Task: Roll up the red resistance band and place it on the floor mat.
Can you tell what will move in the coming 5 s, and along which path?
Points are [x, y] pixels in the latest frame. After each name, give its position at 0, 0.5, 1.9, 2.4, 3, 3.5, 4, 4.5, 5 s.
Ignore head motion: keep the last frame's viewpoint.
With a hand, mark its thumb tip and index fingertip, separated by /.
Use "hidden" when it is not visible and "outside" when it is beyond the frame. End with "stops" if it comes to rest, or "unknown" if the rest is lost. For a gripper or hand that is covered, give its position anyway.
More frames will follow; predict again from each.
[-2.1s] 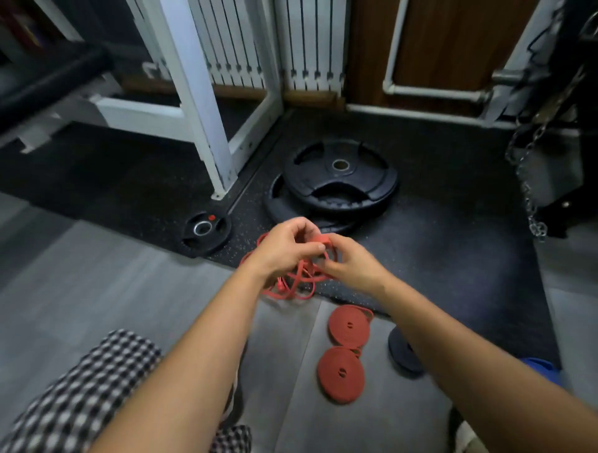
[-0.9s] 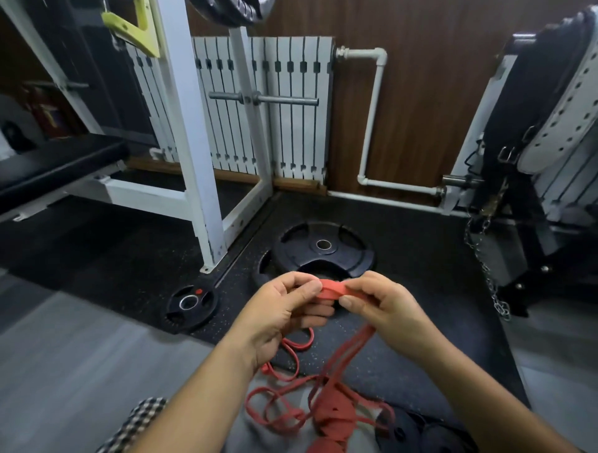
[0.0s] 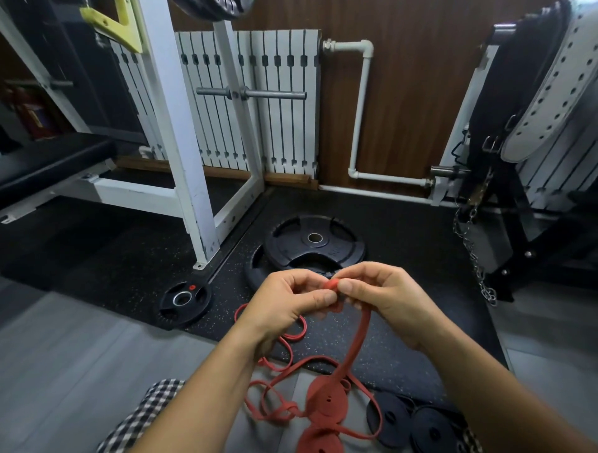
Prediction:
red resistance band: [334, 290] [329, 280] [335, 280] [329, 264] [327, 292] [325, 262] [329, 295] [326, 273] [329, 303]
left hand: [336, 299]/[339, 290] [324, 279]/[331, 269] [324, 286]/[332, 270] [326, 273]/[329, 261] [322, 293]/[328, 277] [318, 265]/[322, 254] [324, 296]/[330, 274] [319, 274]/[326, 265] [328, 301]/[335, 288]
right hand: [335, 285]/[329, 282] [334, 280]/[328, 277] [337, 277]/[333, 273] [332, 271]/[326, 267] [329, 297]/[328, 291] [328, 270]/[325, 263] [333, 296]/[331, 297] [331, 276]/[326, 270] [332, 301]/[331, 299]

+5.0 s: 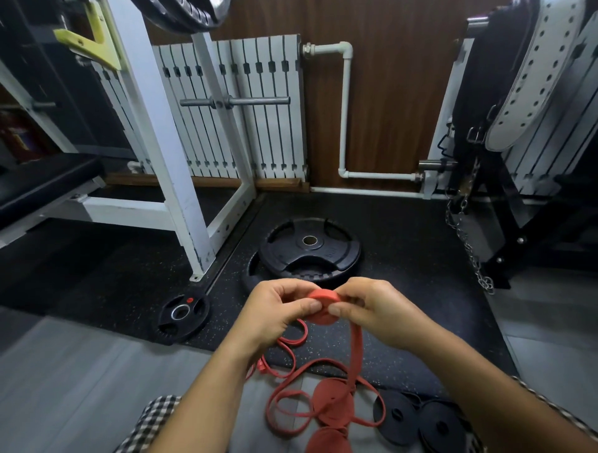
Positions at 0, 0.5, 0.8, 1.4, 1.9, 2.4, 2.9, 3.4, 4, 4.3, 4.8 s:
red resistance band: [322, 306] [318, 279] [318, 310] [321, 307] [315, 288] [317, 284] [321, 289] [314, 279] [318, 310] [310, 294] [319, 298]
left hand: [321, 305]/[327, 291] [311, 285]/[315, 269] [321, 310]/[327, 297] [323, 306]/[324, 290] [310, 285]/[311, 280] [312, 286]/[315, 274] [317, 292]/[318, 273] [310, 278]/[311, 266] [323, 303]/[325, 289] [309, 283]/[315, 277] [317, 292]/[318, 276]
right hand: [325, 304]/[324, 302] [323, 282]/[316, 279] [322, 307]/[319, 302] [325, 303]/[320, 295] [323, 290]/[316, 281] [329, 289]/[324, 278] [326, 284]/[319, 282] [323, 286]/[317, 277] [325, 311]/[322, 304] [324, 297]/[319, 292] [333, 295]/[325, 289]

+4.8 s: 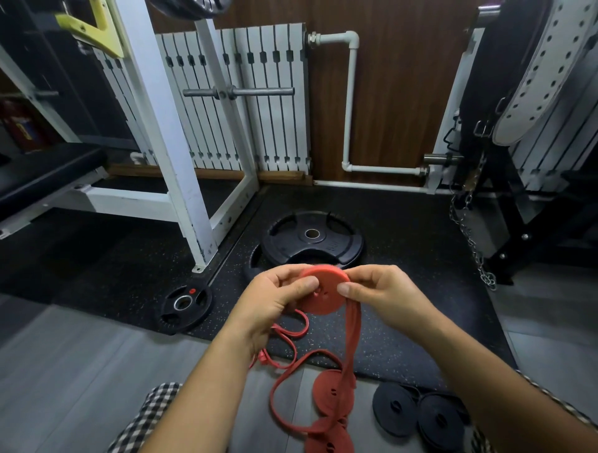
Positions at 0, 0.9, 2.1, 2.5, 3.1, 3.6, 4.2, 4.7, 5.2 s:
left hand: [320, 284]/[321, 268] [320, 281]/[319, 258] [314, 268]/[316, 264] [311, 265]/[313, 255] [331, 276]/[334, 272] [310, 267]/[311, 264] [303, 264]/[307, 267] [315, 267]/[317, 271] [325, 278]/[320, 258]

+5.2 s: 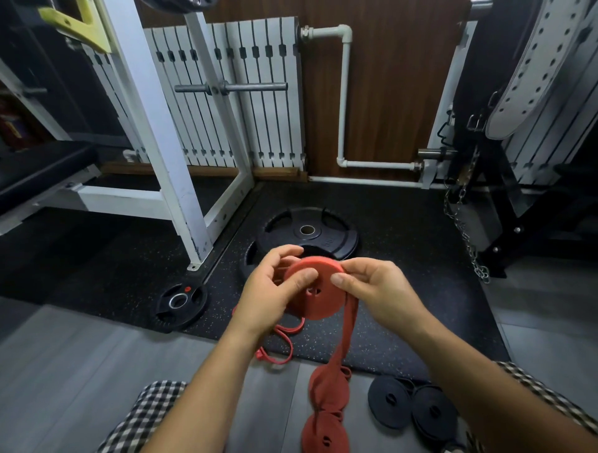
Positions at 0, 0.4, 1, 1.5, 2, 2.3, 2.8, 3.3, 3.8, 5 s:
red resistance band: [315, 289] [305, 286] [307, 295] [304, 292] [311, 307] [302, 295] [307, 303] [301, 290] [294, 297] [298, 305]
left hand: [316, 274]/[312, 254] [308, 266]/[304, 263] [320, 295]/[311, 269] [307, 268]/[307, 264] [321, 280]/[320, 274] [302, 266]/[304, 263] [315, 275]/[314, 271] [299, 262]/[301, 251] [299, 266]/[300, 263] [314, 281]/[313, 275]
right hand: [328, 276]/[322, 272] [320, 277]/[314, 269] [325, 288]/[322, 286] [323, 286]/[318, 277] [321, 289]/[316, 280] [326, 286]/[319, 276] [323, 292]/[317, 277] [327, 283]/[322, 277] [344, 266]/[336, 280] [325, 303]/[321, 293]

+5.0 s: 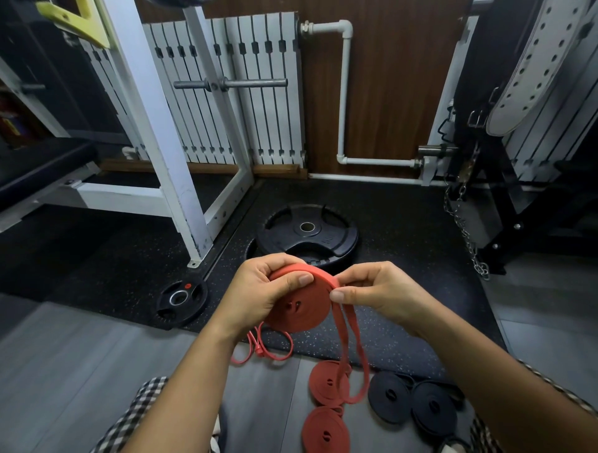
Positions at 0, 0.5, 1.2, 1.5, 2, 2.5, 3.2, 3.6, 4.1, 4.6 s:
red resistance band: [299, 300] [298, 288] [302, 283] [301, 281] [307, 284] [319, 313] [316, 313] [264, 273] [226, 275] [240, 276]
left hand: [315, 276]/[314, 270] [303, 260]/[306, 254] [297, 247]/[300, 246] [290, 245]/[293, 247] [285, 249]/[293, 251] [330, 279]/[325, 278] [328, 273]/[327, 273] [250, 232]/[254, 235] [212, 233]/[215, 238] [228, 237]/[233, 242]
right hand: [326, 298]/[322, 288] [323, 274]/[310, 264] [333, 266]/[324, 259] [328, 266]/[318, 260] [328, 261]/[318, 258] [329, 283]/[322, 283] [330, 284]/[324, 288] [362, 331]/[356, 321] [396, 298]/[396, 294] [505, 234]/[454, 237]

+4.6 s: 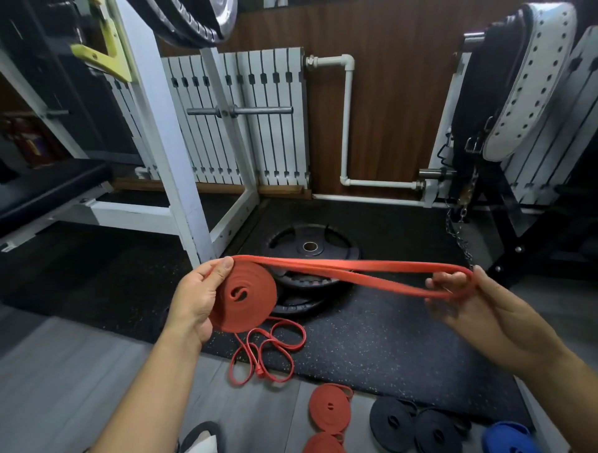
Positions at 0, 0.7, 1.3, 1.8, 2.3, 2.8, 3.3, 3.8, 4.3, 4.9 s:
red resistance band: [241, 294] [292, 314] [289, 313] [293, 294] [299, 287] [316, 317] [324, 331] [318, 317] [312, 330] [304, 315]
left hand: [232, 256]/[236, 261] [305, 290]/[308, 286] [303, 280]/[300, 277] [282, 256]/[286, 257] [273, 255]/[278, 258] [309, 262]/[315, 275] [318, 282]/[317, 300] [303, 270]/[308, 288] [315, 284]/[316, 294] [297, 272]/[300, 281]
right hand: [494, 258]/[446, 259] [325, 312]/[319, 285] [311, 300]/[302, 292] [322, 280]/[309, 281] [327, 278]/[307, 280] [332, 291]/[322, 299] [327, 292]/[318, 297] [335, 288]/[324, 298] [334, 310]/[334, 323] [339, 308]/[331, 318]

